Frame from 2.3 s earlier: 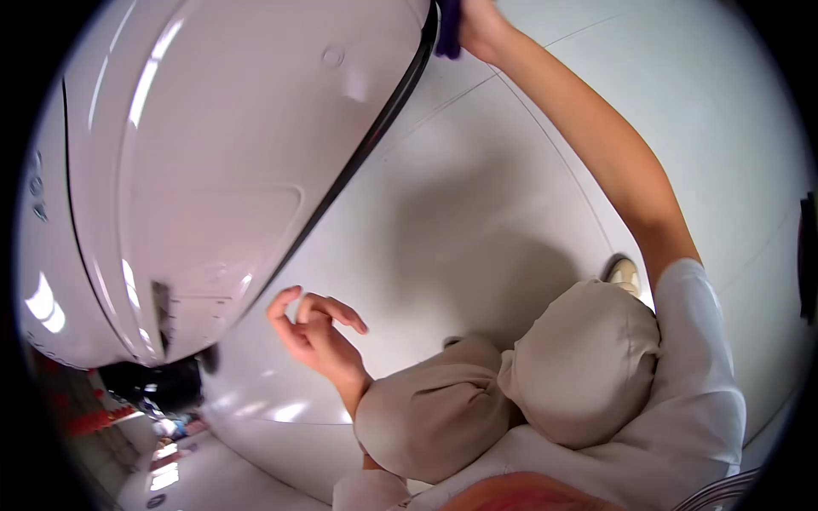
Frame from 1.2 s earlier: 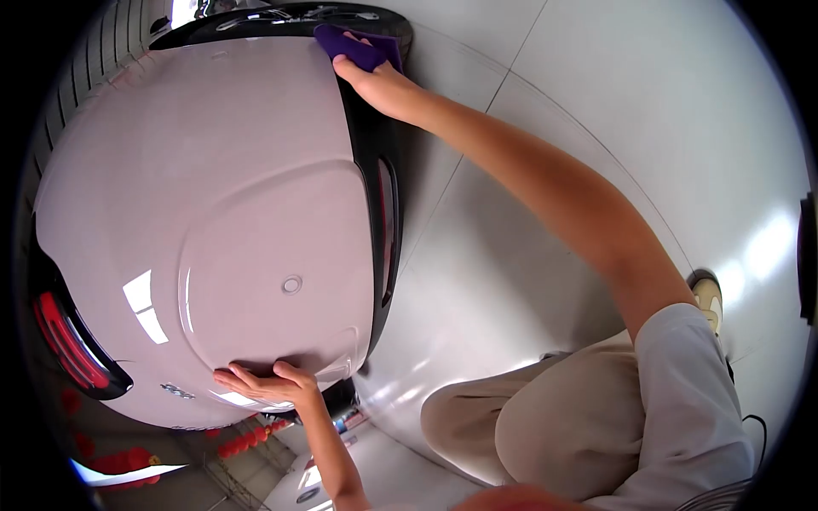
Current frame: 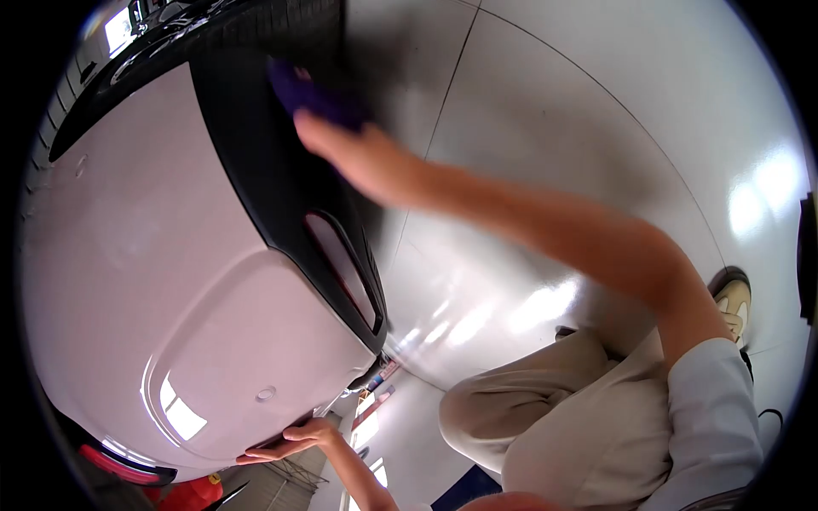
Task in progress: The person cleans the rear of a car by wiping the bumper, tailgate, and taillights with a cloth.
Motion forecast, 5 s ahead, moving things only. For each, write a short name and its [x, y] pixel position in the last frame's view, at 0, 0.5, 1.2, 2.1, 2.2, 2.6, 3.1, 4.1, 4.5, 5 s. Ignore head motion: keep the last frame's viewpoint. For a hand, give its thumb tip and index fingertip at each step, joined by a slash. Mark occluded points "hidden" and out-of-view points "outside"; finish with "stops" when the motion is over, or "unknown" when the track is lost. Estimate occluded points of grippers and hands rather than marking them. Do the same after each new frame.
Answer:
purple cleaning cloth: [313, 100] [334, 148] [306, 73] [299, 60] [323, 84] [418, 131] [296, 50] [334, 91] [339, 69] [337, 82]
right hand: [297, 133]/[298, 102] [312, 193]/[298, 133] [279, 41]/[278, 65] [284, 61]/[297, 91] [307, 104]/[317, 119] [421, 110]/[396, 134] [303, 67]/[304, 62] [339, 118]/[359, 108] [301, 51]/[312, 47] [316, 100]/[338, 105]

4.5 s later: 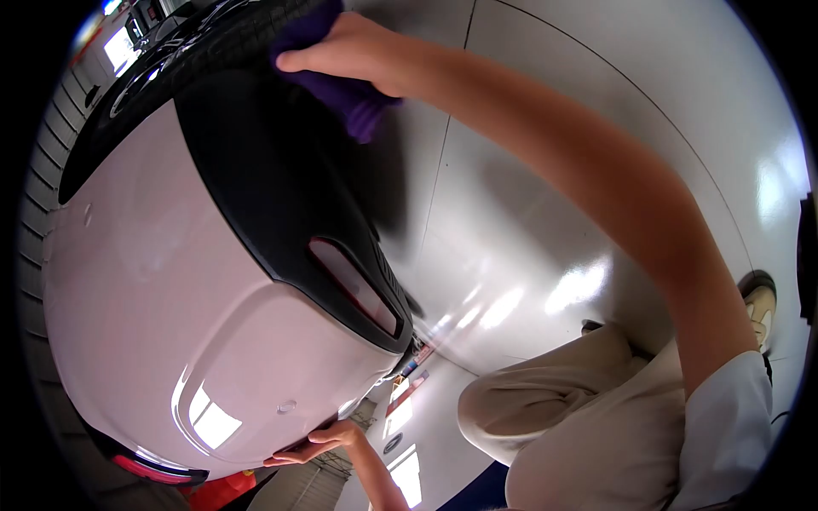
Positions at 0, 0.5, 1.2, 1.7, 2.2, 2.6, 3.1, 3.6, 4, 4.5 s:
purple cleaning cloth: [330, 79] [329, 94] [319, 92] [374, 147] [311, 87] [375, 180] [236, 106] [430, 286] [553, 314] [584, 327]
right hand: [284, 68]/[299, 59] [309, 117]/[334, 117] [287, 94]/[308, 91] [351, 166]/[351, 153] [296, 113]/[311, 105] [376, 202]/[384, 190] [210, 147]/[220, 83] [430, 339]/[393, 294] [554, 295]/[539, 285] [590, 363]/[565, 323]

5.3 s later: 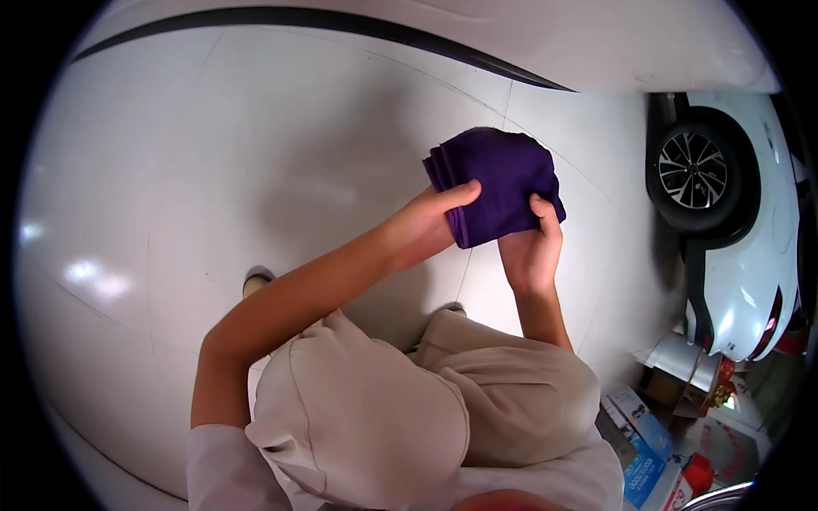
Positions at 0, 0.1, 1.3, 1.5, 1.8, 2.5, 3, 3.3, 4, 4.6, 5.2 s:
purple cleaning cloth: [496, 183] [483, 179] [499, 104] [474, 100] [214, 101] [203, 13] hidden hidden hidden [95, 162] [217, 33]
left hand: [477, 176]/[495, 172] [470, 178]/[480, 166] [490, 83]/[506, 86] [469, 72]/[486, 72] [224, 94]/[265, 79] outside/[244, 1] unknown
right hand: [536, 196]/[523, 165] [526, 191]/[509, 165] [585, 500]/[549, 509] [578, 494]/[532, 504] [534, 470]/[459, 468] [480, 233]/[466, 232] [435, 217]/[414, 229] unknown

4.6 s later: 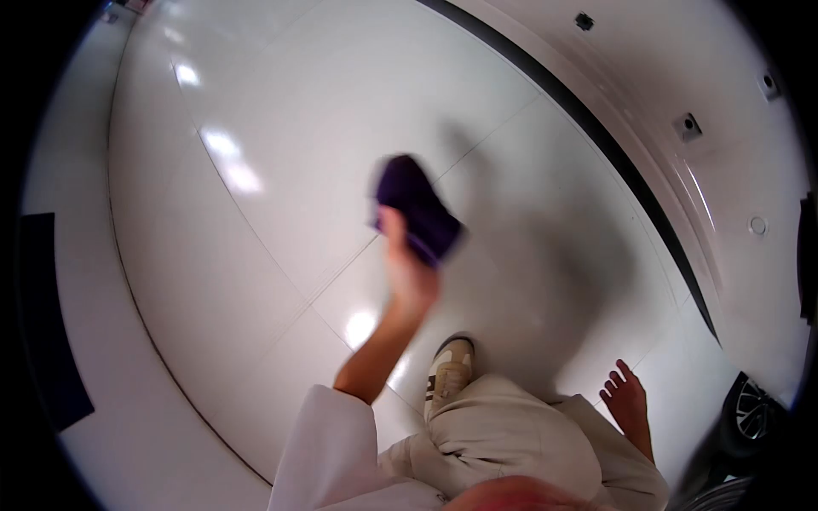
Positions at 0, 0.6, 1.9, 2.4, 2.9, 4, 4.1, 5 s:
purple cleaning cloth: [417, 208] [595, 227] [370, 173] [628, 311] [435, 227] hidden hidden [424, 50]
left hand: [383, 205]/[406, 179] [573, 230]/[580, 229] [355, 185]/[370, 171] [602, 324]/[611, 320] [419, 222]/[442, 215] [450, 72]/[473, 51] [492, 84]/[507, 70] [476, 36]/[457, 12]
right hand: [630, 371]/[618, 361] [628, 373]/[617, 362] [621, 382]/[611, 368] [623, 382]/[615, 368] [619, 382]/[611, 370] [617, 382]/[610, 373] [617, 380]/[609, 371] [610, 381]/[603, 372]

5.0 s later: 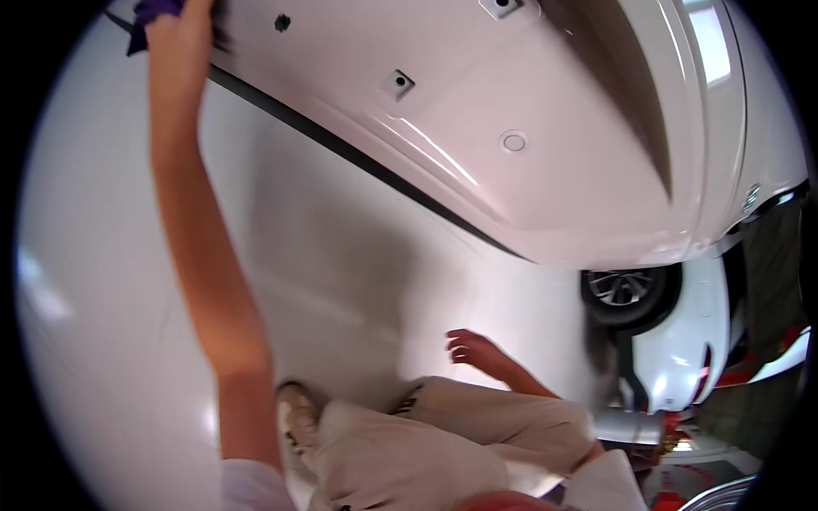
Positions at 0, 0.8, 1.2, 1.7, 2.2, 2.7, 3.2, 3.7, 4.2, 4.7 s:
purple cleaning cloth: [153, 15] [546, 134] [480, 135] [553, 271] hidden hidden hidden hidden hidden hidden
left hand: outside [534, 165]/[555, 120] [472, 276]/[494, 221] [578, 253]/[570, 281] unknown
right hand: [462, 337]/[448, 334] [365, 350]/[339, 358] [422, 278]/[389, 277] [467, 325]/[448, 321] [683, 483]/[644, 445] unknown

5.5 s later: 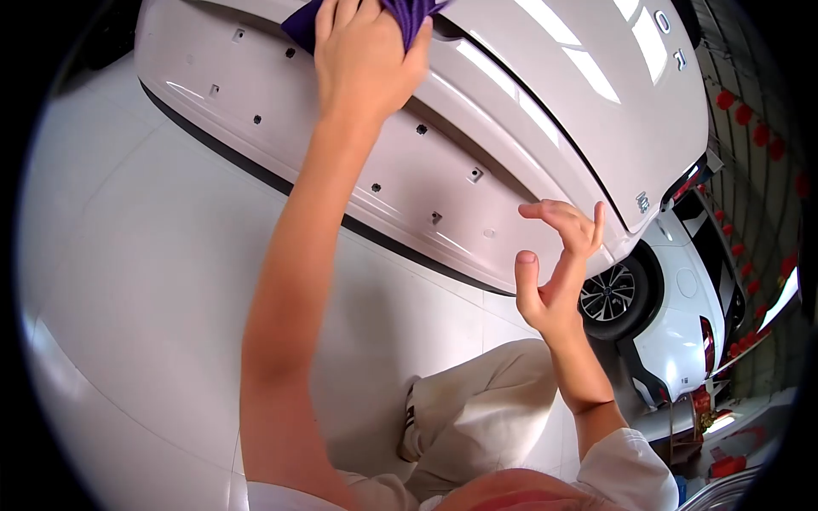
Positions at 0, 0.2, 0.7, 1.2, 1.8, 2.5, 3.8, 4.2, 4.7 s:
purple cleaning cloth: [383, 18] [406, 36] [233, 70] [307, 90] [411, 142] [307, 126] [351, 112] [345, 103] [341, 109]
left hand: [424, 22]/outside [469, 51]/[442, 30] [223, 30]/[272, 26] [343, 81]/[320, 67] [462, 172]/[448, 138] [312, 115]/[330, 104] [402, 104]/[363, 83] [397, 97]/[359, 75] [402, 103]/[358, 72]
right hand: [527, 248]/[542, 210] [516, 253]/[523, 216] [420, 314]/[410, 317] [465, 265]/[449, 275] [462, 267]/[449, 277] [446, 285]/[431, 287] [451, 303]/[443, 312] [452, 306]/[439, 311] [447, 308]/[435, 312]

